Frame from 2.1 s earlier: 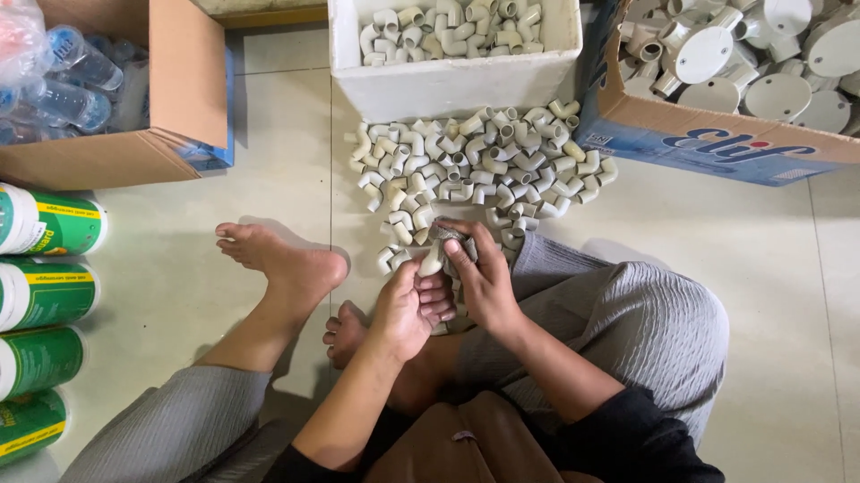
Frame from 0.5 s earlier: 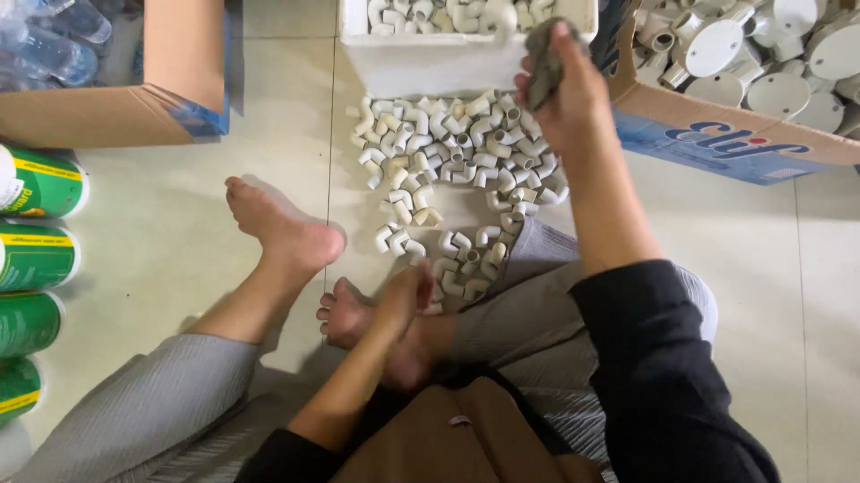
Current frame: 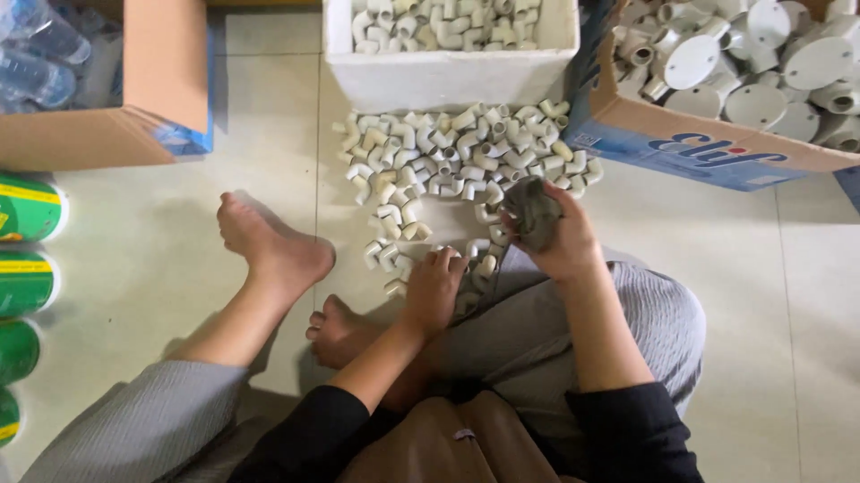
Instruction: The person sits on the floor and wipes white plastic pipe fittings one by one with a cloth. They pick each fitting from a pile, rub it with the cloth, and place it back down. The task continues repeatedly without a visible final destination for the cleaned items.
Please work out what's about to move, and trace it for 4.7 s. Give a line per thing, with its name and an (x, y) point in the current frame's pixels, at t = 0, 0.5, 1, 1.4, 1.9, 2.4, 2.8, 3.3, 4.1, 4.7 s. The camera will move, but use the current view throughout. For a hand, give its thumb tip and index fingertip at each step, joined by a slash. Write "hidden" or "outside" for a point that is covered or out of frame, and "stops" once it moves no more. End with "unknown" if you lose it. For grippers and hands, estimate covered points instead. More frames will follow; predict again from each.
grey wiping cloth: (532, 213) (497, 210) (453, 247) (455, 219) (470, 260) (457, 240) (460, 231) (470, 225) stops
white plastic elbow fitting: hidden (434, 259) (436, 253) (442, 234) (443, 232) (445, 260) (444, 238) (422, 230) (442, 238) (455, 254)
left hand: (456, 273)/(463, 263) (454, 255)/(446, 249) (440, 257)/(434, 239) (436, 246)/(423, 233) (444, 243)/(432, 228) (455, 254)/(459, 248) (454, 250)/(451, 236) (431, 241)/(427, 233) (442, 250)/(435, 235) (460, 264)/(453, 252)
right hand: (546, 183)/(523, 193) (511, 181)/(489, 193) (454, 233)/(439, 225) (459, 213)/(445, 209) (452, 225)/(454, 250) (465, 227)/(440, 216) (453, 217)/(447, 209) (481, 212)/(464, 220) (457, 231)/(459, 234) (461, 213)/(459, 223)

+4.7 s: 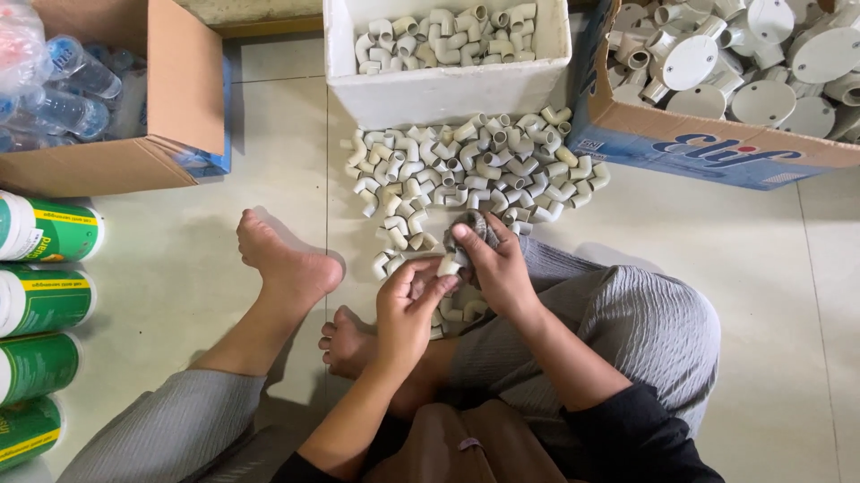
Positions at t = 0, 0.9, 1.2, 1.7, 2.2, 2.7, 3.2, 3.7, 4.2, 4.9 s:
grey wiping cloth: (469, 236) (470, 185) (519, 98) (417, 186) (418, 192) (468, 235) (442, 249) (430, 255) (441, 225) (453, 260)
white plastic elbow fitting: hidden hidden hidden hidden (404, 259) (402, 238) (417, 258) (415, 264) (420, 253) (428, 264)
left hand: (453, 275)/(447, 262) (410, 253)/(424, 283) (434, 296)/(431, 294) (434, 305)/(444, 288) (396, 261)/(405, 264) (396, 248)/(410, 246) (391, 240)/(404, 239) (369, 238)/(380, 237) (361, 231)/(374, 234) (412, 251)/(417, 256)
right hand: (454, 224)/(454, 234) (431, 200)/(446, 186) (495, 86)/(508, 90) (414, 205)/(406, 177) (403, 212)/(407, 189) (448, 237)/(438, 225) (425, 251)/(429, 245) (407, 267)/(407, 240) (432, 223)/(430, 196) (428, 278)/(419, 250)

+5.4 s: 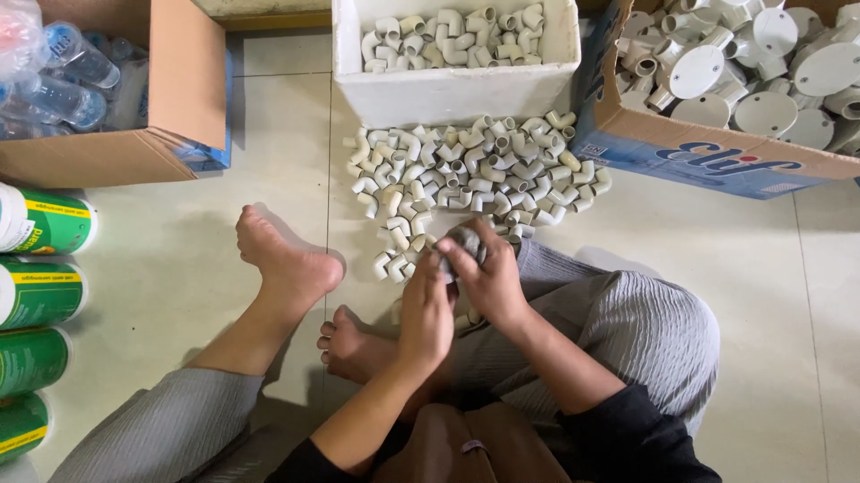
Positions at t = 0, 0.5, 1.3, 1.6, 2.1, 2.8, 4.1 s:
grey wiping cloth: (460, 250) (466, 262) (444, 248) (431, 269) (459, 238) (468, 253) (426, 257)
white plastic elbow fitting: (435, 271) (435, 279) (420, 247) (420, 247) (421, 248) (437, 225) hidden
left hand: (433, 250)/(453, 255) (428, 250)/(428, 287) (420, 244)/(419, 249) (411, 244)/(413, 247) (430, 248)/(417, 245) (433, 216)/(430, 227) (428, 263)/(439, 260)
right hand: (438, 242)/(447, 239) (452, 276)/(438, 251) (434, 257)/(435, 231) (418, 281)/(417, 246) (431, 241)/(442, 234) (464, 270)/(475, 251) (423, 269)/(415, 251)

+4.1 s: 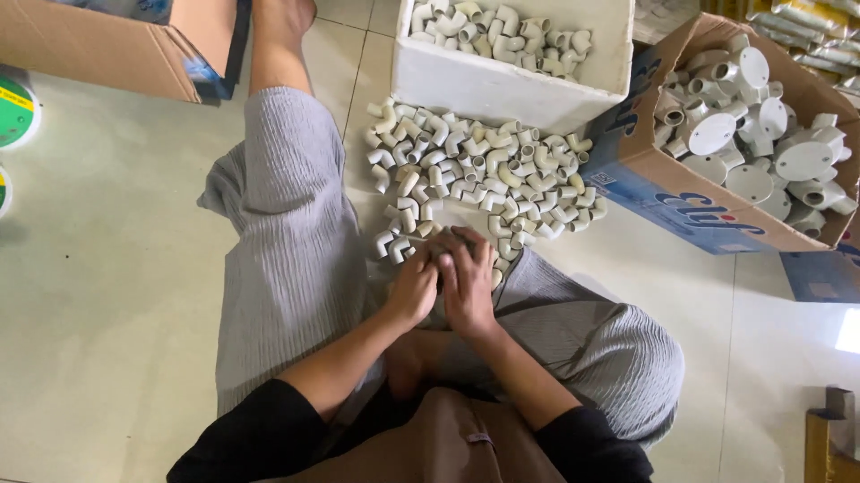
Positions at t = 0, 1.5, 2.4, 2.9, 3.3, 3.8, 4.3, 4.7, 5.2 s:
grey wiping cloth: (450, 244) (486, 271) (459, 267) (470, 264) (465, 268) (465, 267) (471, 289) (483, 251) (470, 251)
white plastic elbow fitting: hidden (463, 250) (448, 260) (441, 265) (446, 261) (451, 236) (470, 257) (458, 248) (460, 241)
left hand: (444, 250)/(451, 250) (449, 241)/(457, 269) (441, 245)/(436, 286) (448, 247)/(432, 276) (448, 225)/(435, 271) (452, 241)/(449, 229) (468, 261)/(474, 239) (467, 258)/(462, 234) (450, 266)/(445, 217)
right hand: (446, 256)/(439, 237) (486, 236)/(482, 238) (457, 278)/(441, 254) (456, 272)/(460, 247) (462, 251)/(449, 245) (472, 247)/(477, 233) (482, 249)/(465, 256) (467, 249)/(476, 242) (448, 249)/(464, 244)

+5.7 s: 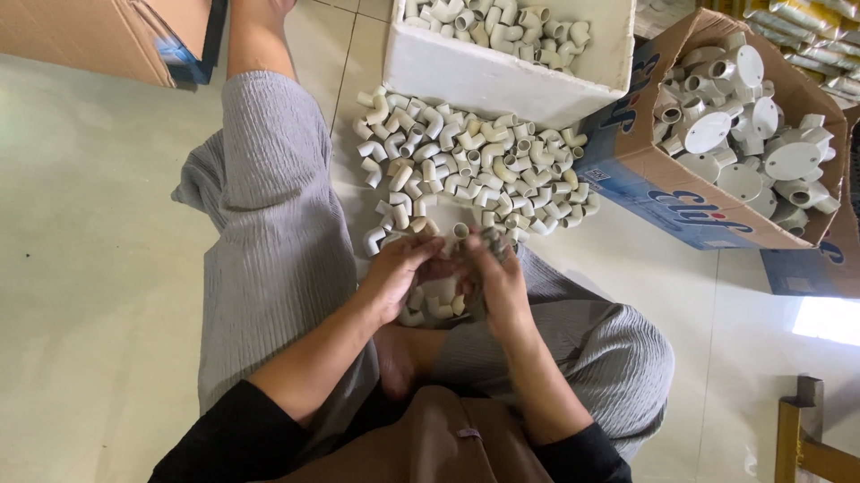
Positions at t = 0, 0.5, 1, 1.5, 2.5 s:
grey wiping cloth: (484, 251) (575, 149) (501, 251) (481, 235) (513, 230)
white plastic elbow fitting: hidden hidden hidden (457, 231) (494, 241)
left hand: (441, 242)/(441, 245) (428, 267)/(415, 253) (413, 258)/(416, 247) (466, 249)/(457, 232) (493, 253)/(489, 231)
right hand: (468, 248)/(463, 251) (584, 110)/(576, 118) (496, 236)/(495, 227) (470, 237)/(467, 224) (513, 236)/(499, 214)

